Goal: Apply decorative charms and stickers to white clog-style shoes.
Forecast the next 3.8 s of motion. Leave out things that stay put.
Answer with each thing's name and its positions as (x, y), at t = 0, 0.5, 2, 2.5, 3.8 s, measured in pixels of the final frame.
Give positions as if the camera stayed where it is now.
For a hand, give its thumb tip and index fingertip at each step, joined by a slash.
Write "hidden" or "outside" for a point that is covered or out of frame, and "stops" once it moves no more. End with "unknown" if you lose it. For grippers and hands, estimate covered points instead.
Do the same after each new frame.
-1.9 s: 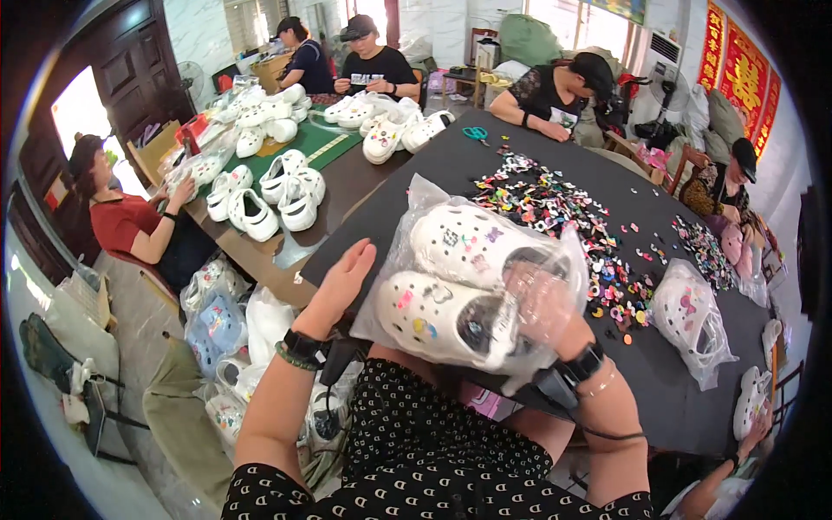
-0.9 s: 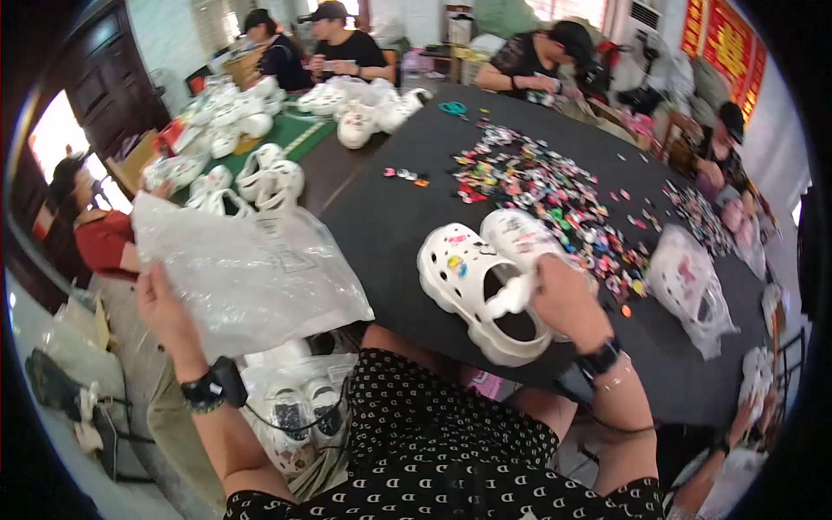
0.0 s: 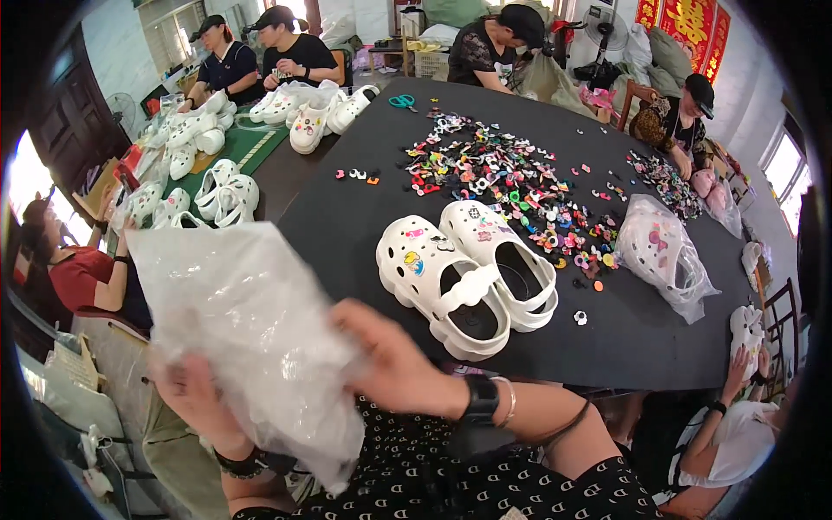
white clog with blue and yellow duck charm: (439, 286) (439, 286) (426, 261) (432, 271) (388, 264)
white clog with purple bear charm: (499, 263) (499, 263) (499, 263) (499, 263) (458, 289)
clear plastic bag: (254, 331) (322, 300) (464, 313) (439, 306) (360, 319)
left hand: (189, 358)/(172, 331) (308, 348)/(336, 319) (450, 326)/(431, 279) (457, 330)/(432, 280) (351, 292)/(362, 297)
right hand: (338, 382)/(318, 327) (357, 381)/(342, 336) (477, 345)/(476, 294) (466, 279)/(443, 238) (450, 383)/(470, 311)

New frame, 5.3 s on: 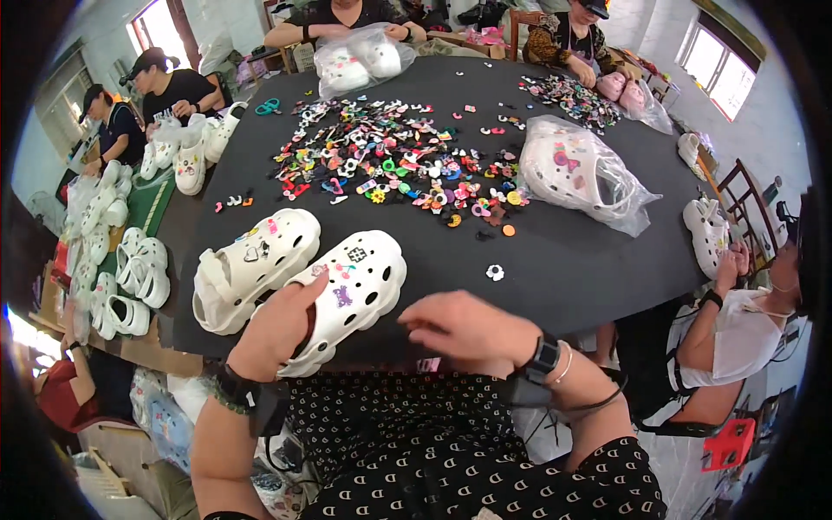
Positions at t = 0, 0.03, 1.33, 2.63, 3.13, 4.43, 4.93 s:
left hand: (323, 301)/(330, 283) (325, 298)/(332, 277) (295, 315)/(290, 292) (350, 299)/(357, 283) (359, 302)/(366, 278) (386, 291)/(370, 259) (389, 289)/(371, 254)
right hand: (417, 334)/(408, 320) (427, 319)/(421, 309) (432, 196)/(441, 186) (385, 281)/(378, 274) (373, 292)/(364, 279) (414, 285)/(367, 240) (407, 288)/(366, 243)

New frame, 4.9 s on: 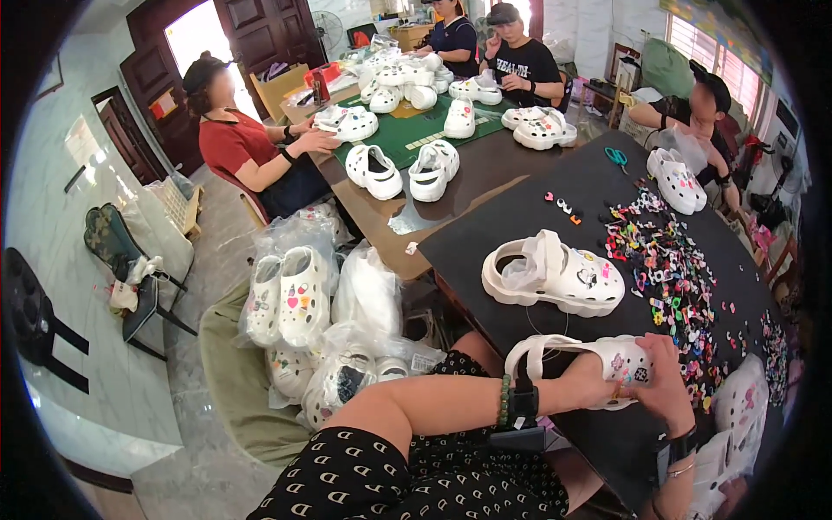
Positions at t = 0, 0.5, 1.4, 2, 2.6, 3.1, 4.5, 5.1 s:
white clog with blue and yellow duck charm: (555, 274) (555, 274) (556, 268) (553, 262) (611, 297) stops
white clog with purple bear charm: (591, 369) (585, 360) (556, 340) (559, 335) (565, 342) stops
left hand: (621, 386)/(632, 353) (603, 391)/(622, 351) (544, 237)/(518, 228) (546, 237)/(529, 239) (601, 291)/(599, 278) (604, 297)/(598, 283) (611, 299)/(608, 289) (610, 301)/(609, 291)
right hand: (626, 396)/(639, 344) (618, 388)/(628, 341) (567, 390)/(603, 339) (565, 378)/(603, 333) (683, 360)/(682, 353) (678, 360)/(679, 356) (632, 319)/(634, 316) (635, 318)/(643, 283)

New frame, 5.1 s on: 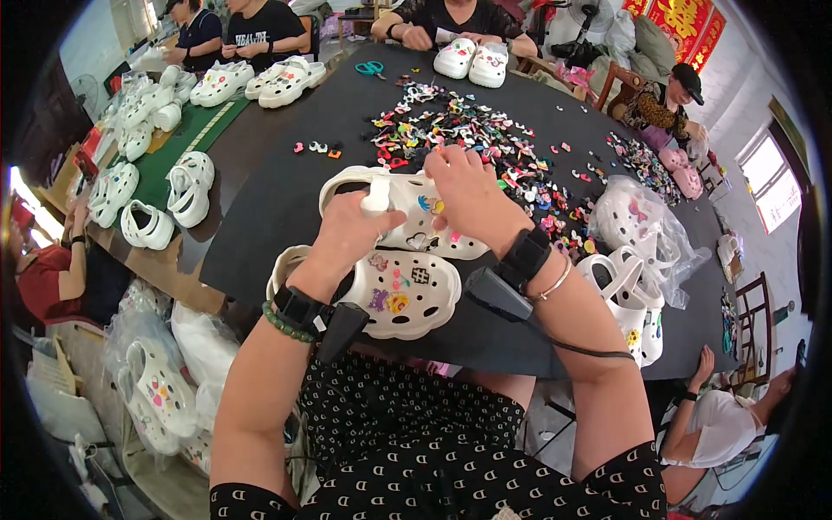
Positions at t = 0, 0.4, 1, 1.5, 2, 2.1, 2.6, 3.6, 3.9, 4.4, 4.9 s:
white clog with blue and yellow duck charm: (406, 211) (406, 213) (411, 213) (409, 211) (409, 199) (409, 199) (403, 199) (156, 184) stops
white clog with purple bear charm: (377, 292) (377, 292) (377, 292) (377, 292) (377, 292) (377, 292) (377, 276) (207, 127) stops
white clog with smiley charm: (621, 316) (621, 316) (621, 316) (621, 316) (621, 316) (621, 316) (621, 316) (621, 316) (621, 316) (621, 316) (597, 322)
white clog with green and blue charms: (646, 305) (646, 305) (646, 305) (646, 305) (646, 305) (646, 305) (646, 305) (646, 305) (646, 305) (646, 305) (625, 294)
left hand: (400, 220)/(396, 209) (402, 220)/(390, 210) (411, 220)/(373, 202) (406, 216)/(378, 203) (325, 283)/(345, 212) (327, 262)/(349, 191) (346, 248)/(349, 221) (216, 194)/(210, 188) (305, 229)/(297, 207) (314, 247)/(311, 231) (315, 246)/(311, 229)
right hand: (445, 218)/(433, 179) (444, 225)/(417, 167) (442, 230)/(428, 174) (438, 225)/(428, 170) (472, 281)/(475, 254) (469, 293)/(469, 267) (471, 297)/(470, 277) (471, 302)/(469, 285) (470, 300)/(469, 283) (620, 290)/(629, 278) (614, 296)/(631, 285)

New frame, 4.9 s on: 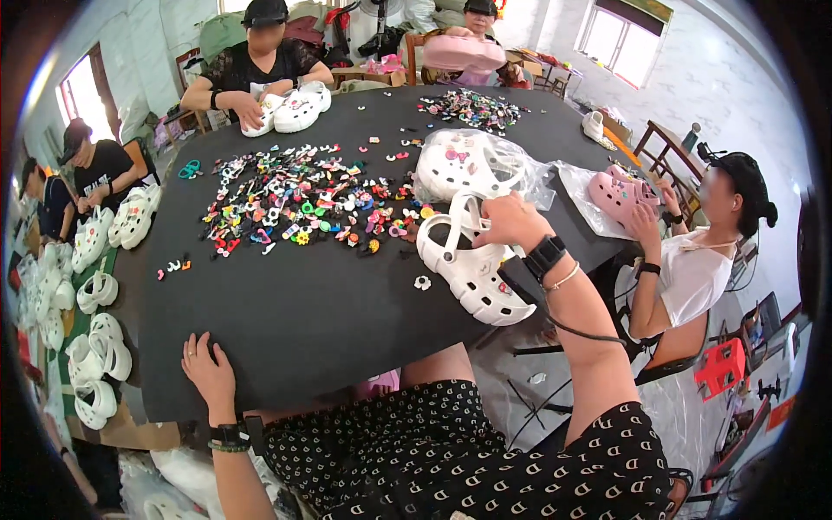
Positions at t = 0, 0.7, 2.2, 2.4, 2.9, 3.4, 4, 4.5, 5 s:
white clog with smiley charm: (473, 273) (332, 316) (292, 359) (291, 351) (289, 335) (289, 336) (285, 341) stops
white clog with green and blue charms: (491, 231) (350, 231) (255, 293) stops
small pink charm: hidden hidden hidden hidden hidden (388, 225) (299, 325) hidden hidden
left hand: (213, 347)/(203, 334) (205, 351)/(195, 338) (286, 345)/(280, 343) (290, 337)/(288, 336) (284, 315)/(284, 315) (290, 312)/(287, 311) (290, 307)/(293, 305) (291, 309)/(295, 309) (292, 314)/(298, 315)
right hand: (480, 241)/(492, 221) (328, 260)/(330, 255) (431, 261)/(434, 252) (415, 261)/(421, 247) (392, 244)/(390, 229) (395, 231)/(393, 224) (317, 330)/(311, 323) (313, 331)/(308, 323) (321, 337)/(284, 278)

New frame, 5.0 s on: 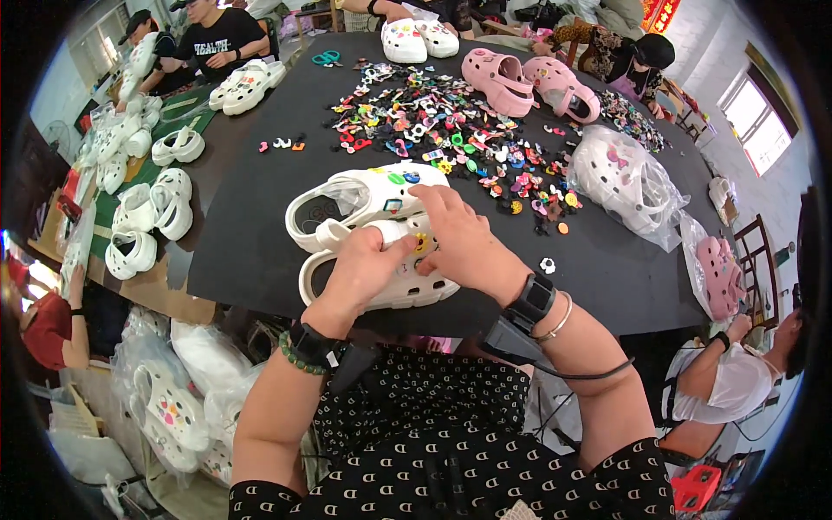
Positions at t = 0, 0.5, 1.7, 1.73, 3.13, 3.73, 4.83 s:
white clog with smiley charm: (390, 266) (392, 267) (348, 263) (348, 263) (348, 263) (348, 263) (343, 243)
white clog with green and blue charms: (368, 200) (368, 200) (374, 198) (372, 198) (380, 187) (378, 189) (390, 191)
small pink charm: hidden hidden (344, 267) (344, 267) (344, 267) (344, 267) (352, 249)
left hand: (411, 239)/(413, 242) (412, 251)/(395, 260) (366, 175)/(340, 196) (368, 176)/(341, 198) (378, 204)/(349, 206) (376, 202)/(353, 201) (329, 191)/(357, 169)
right hand: (429, 275)/(417, 198) (425, 270)/(414, 196) (491, 205)/(506, 193) (492, 206)/(506, 194) (399, 214)/(406, 211) (399, 210)/(392, 157) (455, 269)/(452, 255)

